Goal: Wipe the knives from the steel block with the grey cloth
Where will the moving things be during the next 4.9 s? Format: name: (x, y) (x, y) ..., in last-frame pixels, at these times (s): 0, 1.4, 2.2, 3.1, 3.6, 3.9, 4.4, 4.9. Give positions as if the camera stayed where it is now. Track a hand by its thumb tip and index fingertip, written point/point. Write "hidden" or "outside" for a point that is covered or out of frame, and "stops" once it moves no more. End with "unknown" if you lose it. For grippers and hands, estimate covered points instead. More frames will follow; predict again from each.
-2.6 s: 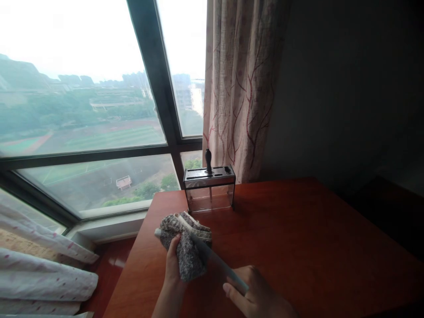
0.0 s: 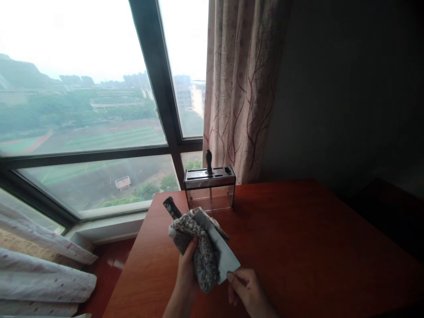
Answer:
grey knitted cloth: (198, 248) (211, 245) (208, 242) (212, 247) (212, 246) (213, 246) (213, 245) (209, 246)
cleaver with dark handle: (207, 233) (208, 158) (188, 157) (195, 184) stops
honing steel with black handle: (209, 171) hidden hidden hidden (209, 169) (210, 163) (215, 131) (251, 202)
left hand: (201, 239)/(203, 235) (208, 235)/(208, 230) (192, 229)/(200, 229) (197, 232)/(208, 231) unknown
right hand: (228, 272)/(229, 298) (198, 128)/(210, 98) (171, 137)/(173, 110) (188, 158)/(192, 143) (202, 160)/(205, 147) (204, 146)/(209, 133) (211, 101)/(215, 92) (264, 215)/(282, 204)

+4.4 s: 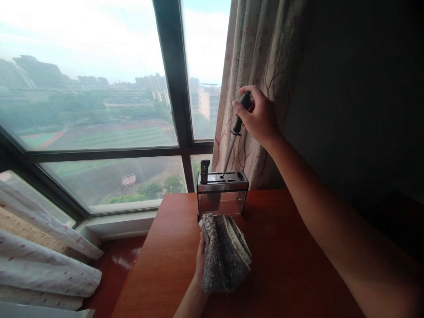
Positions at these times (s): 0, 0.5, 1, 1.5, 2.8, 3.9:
grey knitted cloth: (225, 252) (221, 252) (208, 245) (199, 240) (190, 243) (190, 245)
honing steel with black handle: (235, 135) (274, 212) (244, 253) (229, 265) (212, 267) (212, 267)
left hand: (207, 234)/(226, 231) (202, 235)/(223, 229) (189, 240)/(207, 229) (189, 238)/(195, 229) (181, 236)/(194, 226) (183, 238)/(193, 225)
right hand: (234, 105)/(237, 96) (293, 227)/(318, 217) (273, 260)/(277, 258) (244, 277)/(241, 273) (230, 285)/(224, 280) (229, 289)/(223, 277)

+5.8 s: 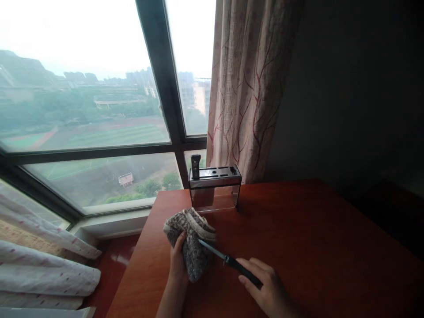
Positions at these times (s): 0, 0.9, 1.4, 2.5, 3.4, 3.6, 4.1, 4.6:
grey knitted cloth: (192, 241) (193, 246) hidden hidden (196, 243) (192, 243) (174, 237) (190, 240)
honing steel with black handle: (223, 257) (245, 246) (236, 246) (209, 251) (201, 249) (198, 249) (210, 256) (205, 249)
right hand: (242, 277)/(235, 262) (269, 250)/(265, 250) (261, 251)/(257, 250) (226, 278)/(221, 262) (217, 269)/(211, 258) (215, 271)/(209, 257) (236, 281)/(226, 263) (226, 267)/(219, 257)

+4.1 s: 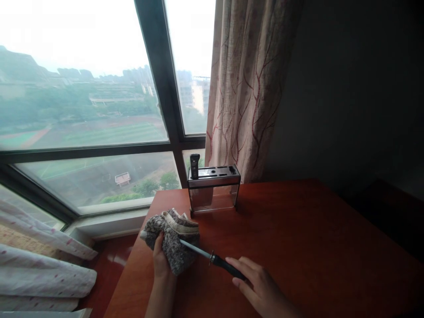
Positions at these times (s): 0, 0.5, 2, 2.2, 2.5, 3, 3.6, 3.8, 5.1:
grey knitted cloth: (173, 238) (189, 240) hidden (185, 241) (180, 240) (197, 244) (202, 246) (200, 245) (192, 243)
honing steel with black handle: (209, 256) (204, 249) (204, 245) (207, 248) (212, 252) (205, 242) (203, 239) (201, 239) (200, 245)
left hand: (167, 234)/(171, 222) (184, 234)/(189, 225) unknown
right hand: (236, 281)/(225, 263) (226, 267)/(219, 257) (227, 269)/(216, 255) (235, 265)/(222, 257) (242, 270)/(234, 260) (227, 265)/(220, 265) (224, 255)/(216, 250) (221, 257)/(215, 249) (228, 250)/(216, 270)

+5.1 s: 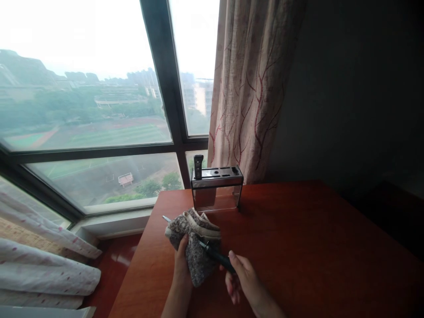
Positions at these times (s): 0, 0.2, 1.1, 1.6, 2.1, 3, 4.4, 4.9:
grey knitted cloth: (195, 243) (195, 242) (192, 240) (189, 241) (187, 247) (199, 243) (211, 244) (210, 247)
honing steel with black handle: (203, 245) (205, 248) (213, 251) (211, 251) (205, 259) (209, 242) (212, 237) (211, 239)
left hand: (192, 235)/(197, 232) (192, 235)/(197, 231) (188, 234)/(190, 224) (184, 235)/(188, 224) (174, 239)/(190, 230) (194, 237)/(200, 228) (208, 239)/(208, 233) (205, 239)/(206, 234)
right hand: (231, 250)/(219, 270) (229, 262)/(222, 265) (240, 258)/(233, 275) (238, 273)/(233, 259) (225, 264)/(221, 281) (237, 248)/(229, 257) (226, 258)/(218, 245) (224, 260)/(219, 248)

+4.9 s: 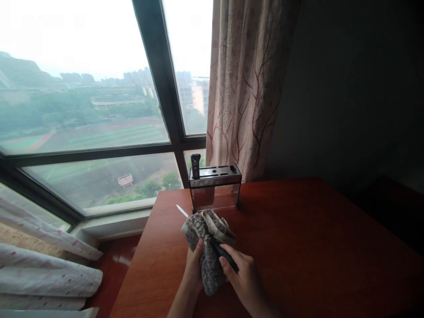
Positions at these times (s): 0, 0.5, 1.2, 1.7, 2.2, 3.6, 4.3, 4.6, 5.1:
grey knitted cloth: (209, 246) (208, 246) (209, 245) (206, 242) (223, 234) (244, 243) (241, 237) (250, 237) (239, 238)
honing steel with black handle: (210, 238) (207, 236) (209, 236) (201, 240) (211, 237) (229, 223) (231, 234) (223, 220) (232, 233)
left hand: (204, 239)/(205, 234) (205, 240)/(206, 235) (203, 238)/(213, 235) (203, 235)/(209, 232) (220, 242)/(215, 228) (201, 241)/(208, 256) (209, 244)/(215, 258) (199, 240)/(206, 252) (210, 246)/(214, 264)
right hand: (223, 259)/(218, 247) (223, 254)/(219, 247) (228, 261)/(216, 247) (225, 275)/(223, 272) (242, 245)/(231, 236) (267, 234)/(249, 229) (253, 230)/(245, 228) (266, 230)/(252, 225) (251, 231)/(243, 225)

